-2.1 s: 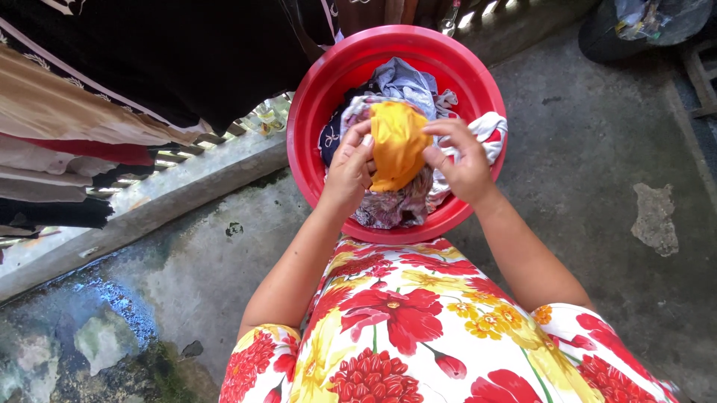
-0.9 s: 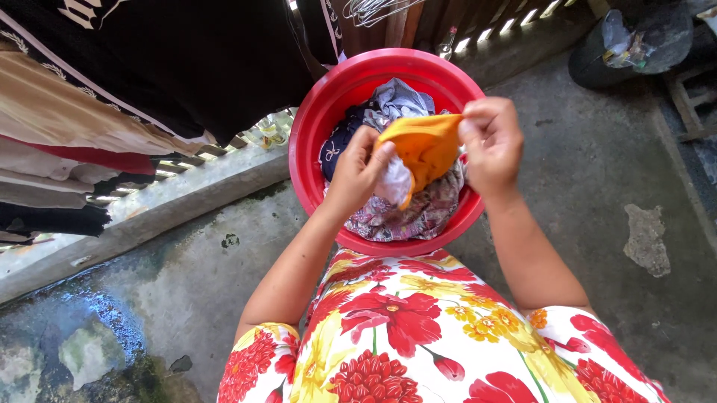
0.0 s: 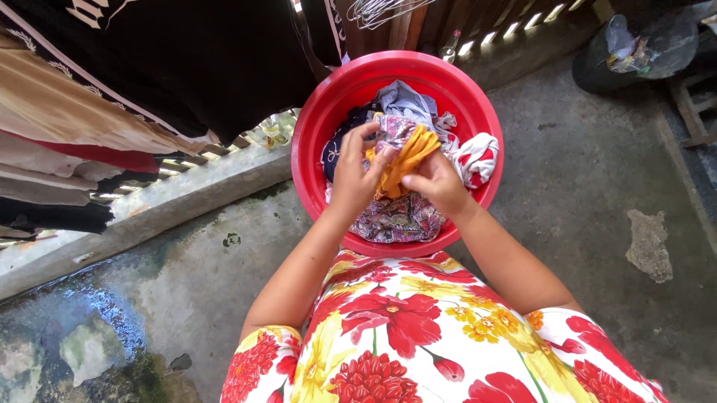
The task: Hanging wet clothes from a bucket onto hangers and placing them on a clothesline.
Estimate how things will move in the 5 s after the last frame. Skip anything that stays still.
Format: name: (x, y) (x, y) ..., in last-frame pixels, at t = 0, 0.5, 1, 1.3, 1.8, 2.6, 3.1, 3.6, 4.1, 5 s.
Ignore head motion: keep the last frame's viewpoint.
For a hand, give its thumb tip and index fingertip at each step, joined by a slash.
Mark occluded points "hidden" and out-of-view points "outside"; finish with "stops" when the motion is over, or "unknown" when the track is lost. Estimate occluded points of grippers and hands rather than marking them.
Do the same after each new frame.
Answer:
small yellow dress with patterned sleeves and skirt: (401, 168) (407, 168) (408, 160) (402, 167) (382, 161) (380, 164) (388, 167) (426, 165) (434, 163) (407, 177)
left hand: (392, 148)/(380, 125) (391, 143)/(389, 141) (363, 116)/(355, 108) (349, 129)/(342, 119) (348, 167)/(343, 155) (378, 178)/(375, 177) (412, 206)/(406, 202) (430, 172)/(422, 174) (419, 163)/(412, 160) (407, 190)/(404, 191)
right hand: (404, 184)/(401, 148) (419, 154)/(424, 139) (450, 139)/(455, 129) (425, 146)/(434, 139) (413, 189)/(413, 172) (423, 195)/(421, 181) (414, 186)/(414, 183) (468, 162)/(469, 153) (477, 167)/(477, 157) (468, 170)/(477, 172)

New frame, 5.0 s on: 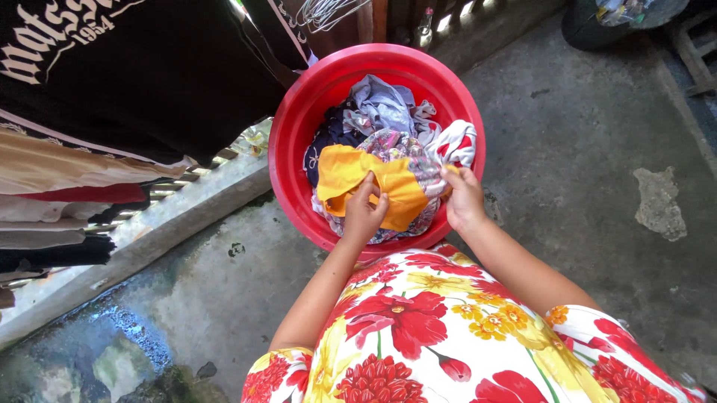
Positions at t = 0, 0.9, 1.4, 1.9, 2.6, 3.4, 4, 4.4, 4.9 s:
small yellow dress with patterned sleeves and skirt: (381, 185) (334, 226) (334, 226) (334, 226) (334, 226) (355, 196) (361, 189) (366, 185) (373, 193)
gray-brown plastic hanger: hidden hidden hidden hidden outside (365, 160) (384, 202) (377, 195) (385, 185)
left hand: (384, 196)/(381, 198) outside outside outside outside (342, 195)/(333, 182) (329, 195)/(324, 193) (358, 187)/(351, 182) (359, 187)/(357, 177)
right hand: (442, 168)/(453, 168) outside outside outside outside (390, 156)/(389, 152) (399, 206)/(396, 204) (383, 200)/(382, 196) (386, 192)/(384, 189)

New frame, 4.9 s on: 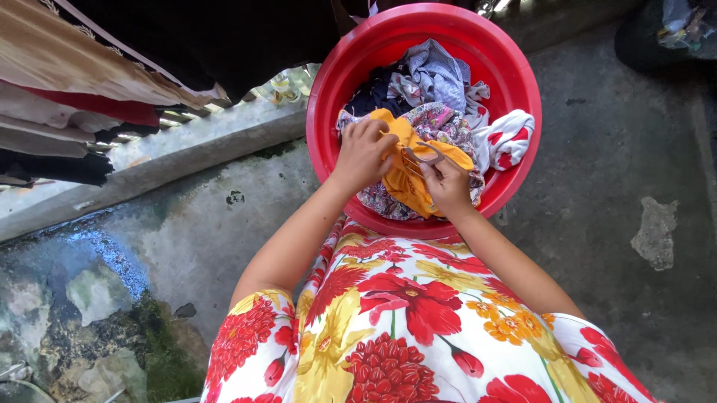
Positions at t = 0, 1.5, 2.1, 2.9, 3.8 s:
small yellow dress with patterned sleeves and skirt: (412, 162) (447, 178) (459, 163) (436, 154) (257, 179)
gray-brown plastic hanger: (422, 157) (456, 154) (474, 117) (461, 55) outside
left hand: (392, 154)/(393, 142) (428, 150)/(426, 149) (425, 120)/(427, 114) (339, 75)/(341, 63) (269, 132)/(263, 123)
right hand: (422, 165)/(420, 162) (485, 170)/(488, 145) (513, 128)/(521, 116) (540, 75)/(558, 57) outside

